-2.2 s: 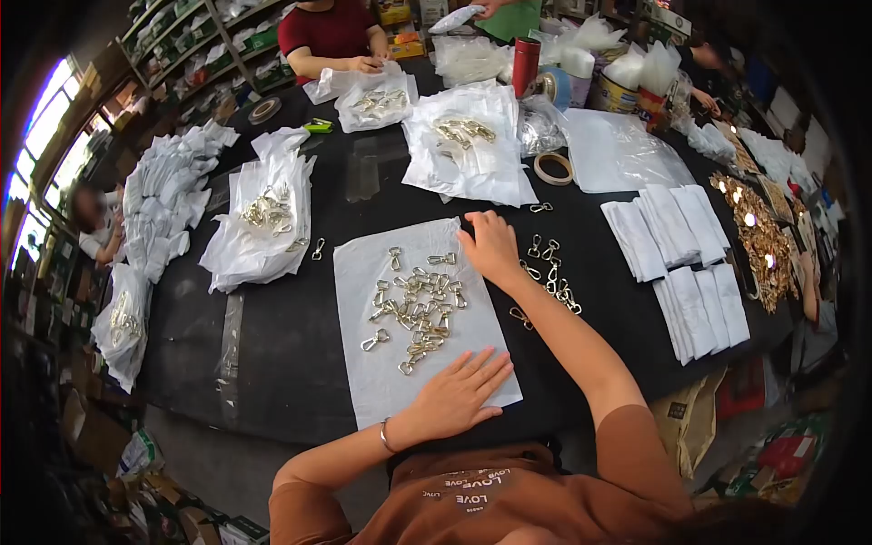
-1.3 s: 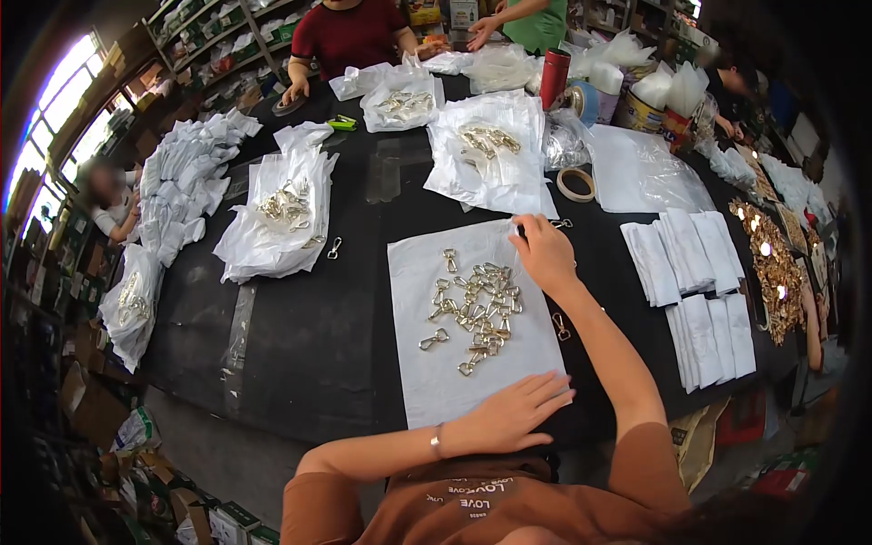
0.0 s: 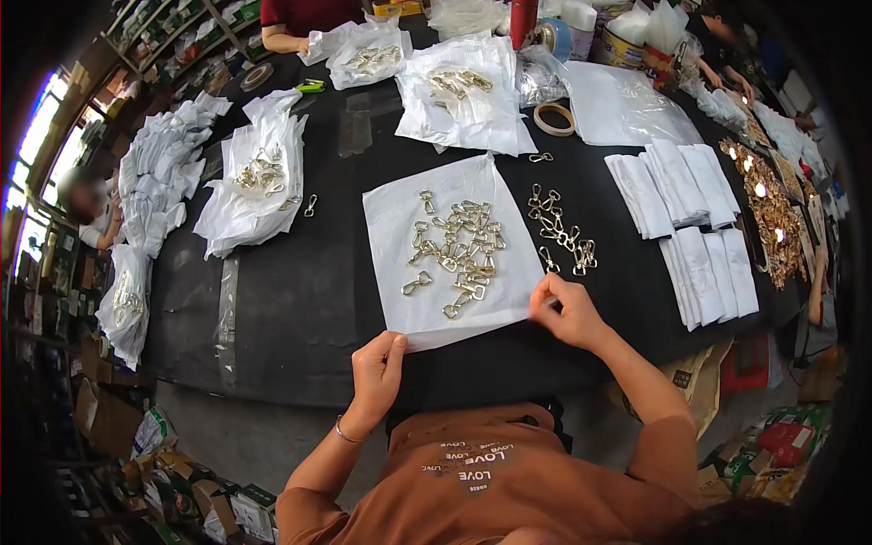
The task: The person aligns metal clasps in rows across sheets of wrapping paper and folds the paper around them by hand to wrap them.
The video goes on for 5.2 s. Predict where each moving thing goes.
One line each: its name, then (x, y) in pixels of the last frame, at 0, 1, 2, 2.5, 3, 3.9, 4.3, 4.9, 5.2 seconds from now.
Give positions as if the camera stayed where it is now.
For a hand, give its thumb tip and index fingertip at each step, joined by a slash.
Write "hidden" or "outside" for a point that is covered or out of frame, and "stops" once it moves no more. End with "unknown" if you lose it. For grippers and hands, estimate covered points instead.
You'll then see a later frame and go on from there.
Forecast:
white wrapping paper sheet: (451, 253) (458, 263) (454, 278) stops
pile of metal clasps: (458, 251) (458, 251) (458, 251) (453, 242) (455, 229) (447, 226) (446, 215) (444, 215) (452, 214)
left hand: (401, 340)/(404, 350) (410, 371)/(420, 364) (455, 325)/(442, 262) (443, 302)/(432, 250) (439, 298)/(431, 250) (461, 285)/(459, 237) (464, 277)/(458, 230) (461, 275)/(454, 227) (441, 262)/(447, 218)
right hand: (529, 307)/(534, 301) (547, 339)/(552, 334) (454, 322)/(458, 259) (446, 303)/(452, 238) (434, 317)/(435, 251) (450, 237)/(456, 199) (452, 240)/(455, 199) (466, 242)/(462, 202) (479, 252)/(468, 221)

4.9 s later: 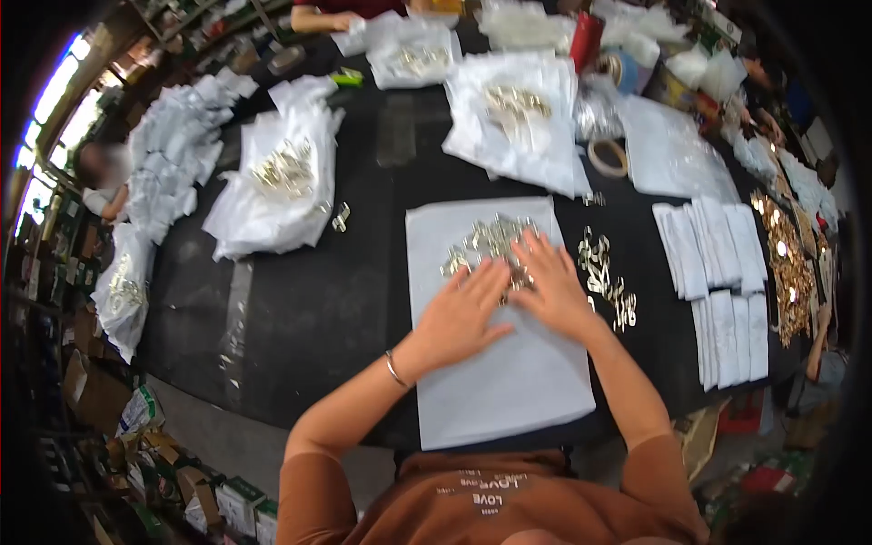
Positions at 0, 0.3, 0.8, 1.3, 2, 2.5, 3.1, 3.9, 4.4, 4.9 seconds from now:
metal swivel clasp: hidden hidden (459, 322) hidden hidden (469, 376) stops
metal swivel clasp: hidden hidden hidden (500, 335) (499, 374) stops
metal swivel clasp: hidden hidden (498, 324) (529, 357) (536, 367) stops
metal swivel clasp: hidden hidden hidden hidden hidden (476, 315) (475, 324) (473, 337) stops
metal swivel clasp: hidden hidden hidden hidden hidden (513, 315) (537, 329) stops
metal swivel clasp: hidden hidden hidden hidden hidden hidden hidden (484, 290) (495, 302) (495, 304)
metal swivel clasp: hidden hidden hidden hidden hidden hidden hidden (513, 293) (535, 307) (531, 302)
left hand: (506, 322)/(506, 270) (485, 305)/(499, 260) (458, 332)/(463, 320) (491, 338)/(487, 329) (490, 385)/(494, 371) (473, 319)/(476, 311) (497, 343)/(496, 331) (477, 304)/(481, 294) (490, 312)/(489, 302) (480, 349)/(481, 336)
right hand: (513, 285)/(514, 241) (526, 298)/(519, 264) (510, 327)/(503, 315) (533, 340)/(531, 335) (544, 369)/(543, 360) (522, 322)/(521, 315) (544, 327)/(544, 322) (528, 299)/(524, 286) (537, 313)/(537, 309) (540, 333)/(540, 325)

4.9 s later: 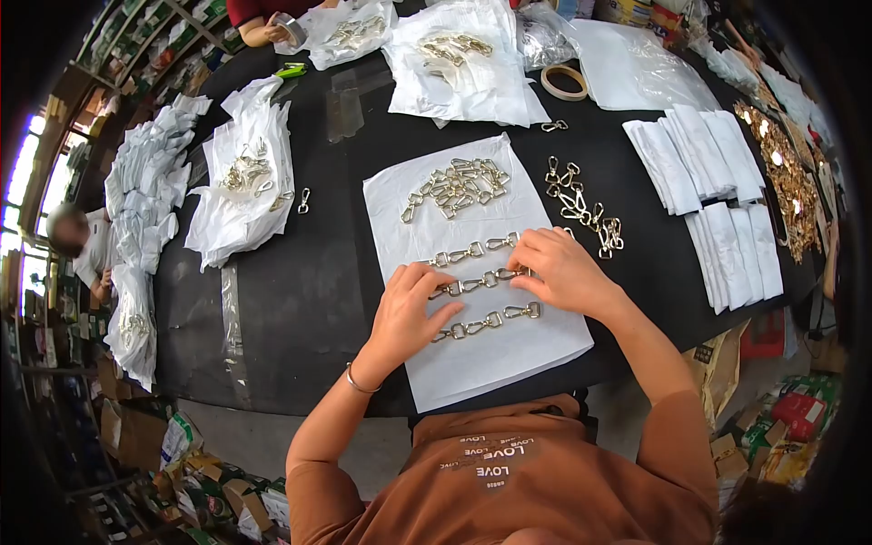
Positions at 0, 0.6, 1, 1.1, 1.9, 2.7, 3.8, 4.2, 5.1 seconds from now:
thin translucent tissue sheet: hidden hidden hidden hidden (723, 338) (608, 347) (540, 368) (561, 390) (498, 448)
left hand: (454, 300)/(452, 286) (428, 298)/(431, 284) (422, 288)/(424, 280) (418, 286)/(419, 280) (430, 285)/(431, 280) (562, 334)/(570, 289) (461, 314)/(468, 304) (533, 350)/(533, 343) (411, 413)/(411, 410)
right hand: (515, 272)/(513, 264) (664, 303)/(667, 310) (723, 353)/(717, 358) (693, 364)/(685, 358) (713, 315)/(718, 314) (630, 312)/(660, 277) (586, 300)/(587, 265) (596, 324)/(611, 278) (612, 352)/(596, 350)

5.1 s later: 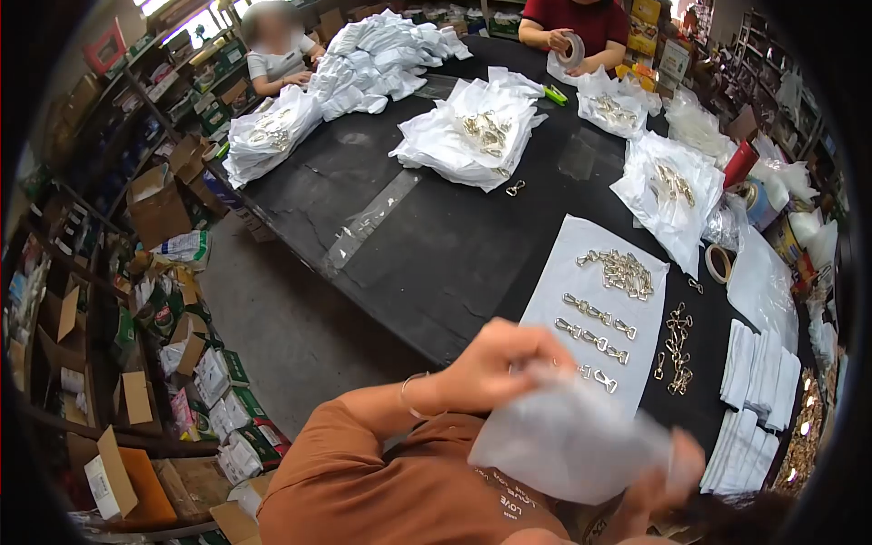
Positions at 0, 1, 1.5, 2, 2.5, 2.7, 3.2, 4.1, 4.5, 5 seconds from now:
thin translucent tissue sheet: (570, 443) (576, 373) stops
metal swivel clasp: hidden hidden (654, 291) (622, 339) stops
metal swivel clasp: hidden hidden hidden hidden (642, 290) (643, 292) (599, 324) stops
metal swivel clasp: hidden hidden hidden hidden (588, 256) (587, 259) (584, 299) (576, 313) stops
metal swivel clasp: hidden hidden hidden hidden hidden hidden hidden (602, 255) (581, 298) (564, 339)
metal swivel clasp: hidden hidden hidden hidden hidden hidden hidden (635, 293) (611, 336) (591, 354)
left hand: (561, 364)/(566, 361) (567, 282)/(566, 278) (565, 410)/(596, 369) (565, 389)/(585, 346) (576, 259)/(575, 253) (577, 262)/(573, 259) (582, 303)/(582, 303) (595, 256)/(591, 252) (575, 305)/(577, 299) (582, 309)/(582, 306)
right hand: (674, 423)/(665, 417) (668, 296)/(666, 292) (666, 292)/(665, 292) (632, 345)/(636, 345) (649, 288)/(649, 287) (652, 299)/(653, 301) (606, 330)/(610, 331) (644, 294)/(644, 294) (611, 346)/(616, 348) (615, 321)/(618, 320)

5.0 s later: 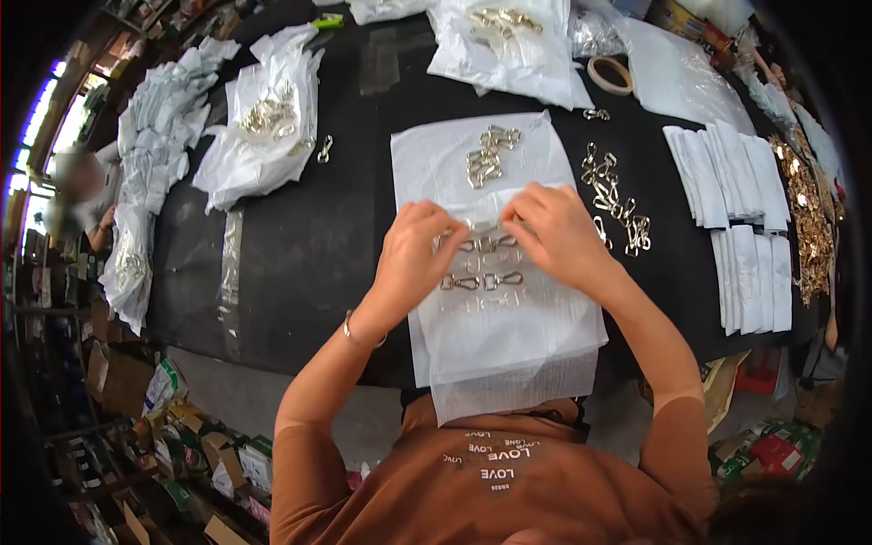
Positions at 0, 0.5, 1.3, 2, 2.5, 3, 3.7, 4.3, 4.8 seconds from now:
thin translucent tissue sheet: (508, 302) (508, 302) (508, 302) (508, 302) (508, 302) (508, 302) (508, 302) (509, 295) (506, 278)
metal swivel clasp: hidden (518, 168) (543, 276) stops
metal swivel clasp: hidden (484, 164) (465, 308) (465, 319) stops
metal swivel clasp: hidden hidden hidden hidden (463, 146) (463, 193) (505, 306) stops
metal swivel clasp: hidden hidden hidden hidden (517, 133) (535, 156) (543, 298) stops
left hand: (461, 238)/(459, 234) (472, 174)/(471, 173) (458, 316)/(462, 303) (467, 275)/(467, 267) (463, 163)/(460, 152) (450, 202)/(455, 186) (493, 308)/(486, 260) (527, 465)/(561, 425) (532, 411)/(557, 363)
right hand: (508, 227)/(512, 224) (529, 176)/(532, 174) (558, 279)/(561, 278) (550, 226)/(551, 225) (524, 138)/(530, 139) (541, 164)/(549, 165) (559, 299)/(561, 298) (592, 341)/(583, 319) (583, 306)/(590, 290)

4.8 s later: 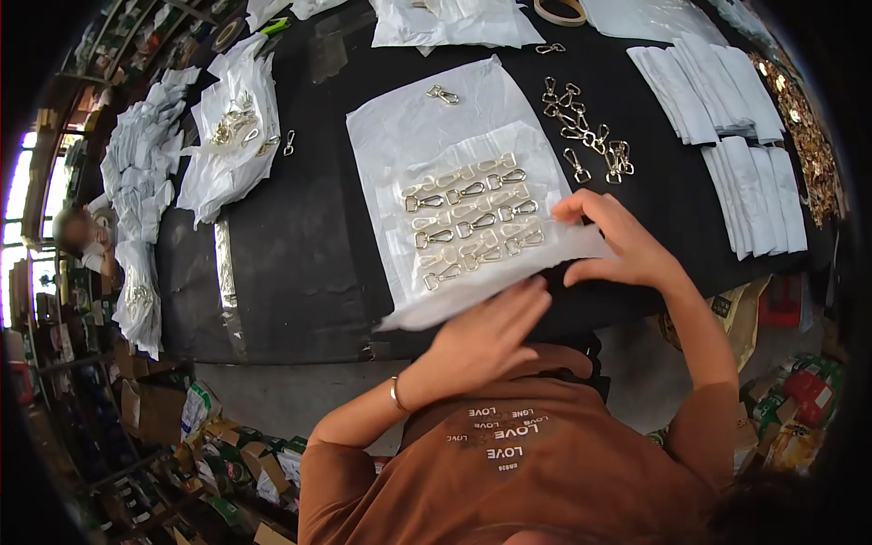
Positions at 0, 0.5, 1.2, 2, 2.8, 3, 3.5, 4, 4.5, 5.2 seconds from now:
white wrapping paper sheet: (461, 191) (457, 172) (456, 173) (448, 153) (459, 189) (461, 189) (446, 193) (436, 198) (449, 189) (457, 187)
thin translucent tissue sheet: (484, 229) (470, 194) (468, 194) (463, 176) hidden hidden hidden hidden hidden hidden
left hand: (533, 366)/(550, 310) (448, 290)/(453, 237) (431, 294)/(436, 241) (390, 194)/(377, 214) (501, 272)/(522, 220) (502, 274)/(523, 220) (522, 230)/(531, 186) (412, 275)/(407, 269) (414, 275)/(415, 265) (438, 260)/(430, 242)
right hand: (567, 243)/(572, 225) (561, 210)/(566, 200) (548, 242)/(549, 226) (531, 161)/(538, 163) (585, 218)/(588, 215) (570, 216)/(574, 211) (544, 226)/(550, 225) (490, 278)/(465, 220) (436, 242)/(411, 217) (521, 225)/(502, 205)

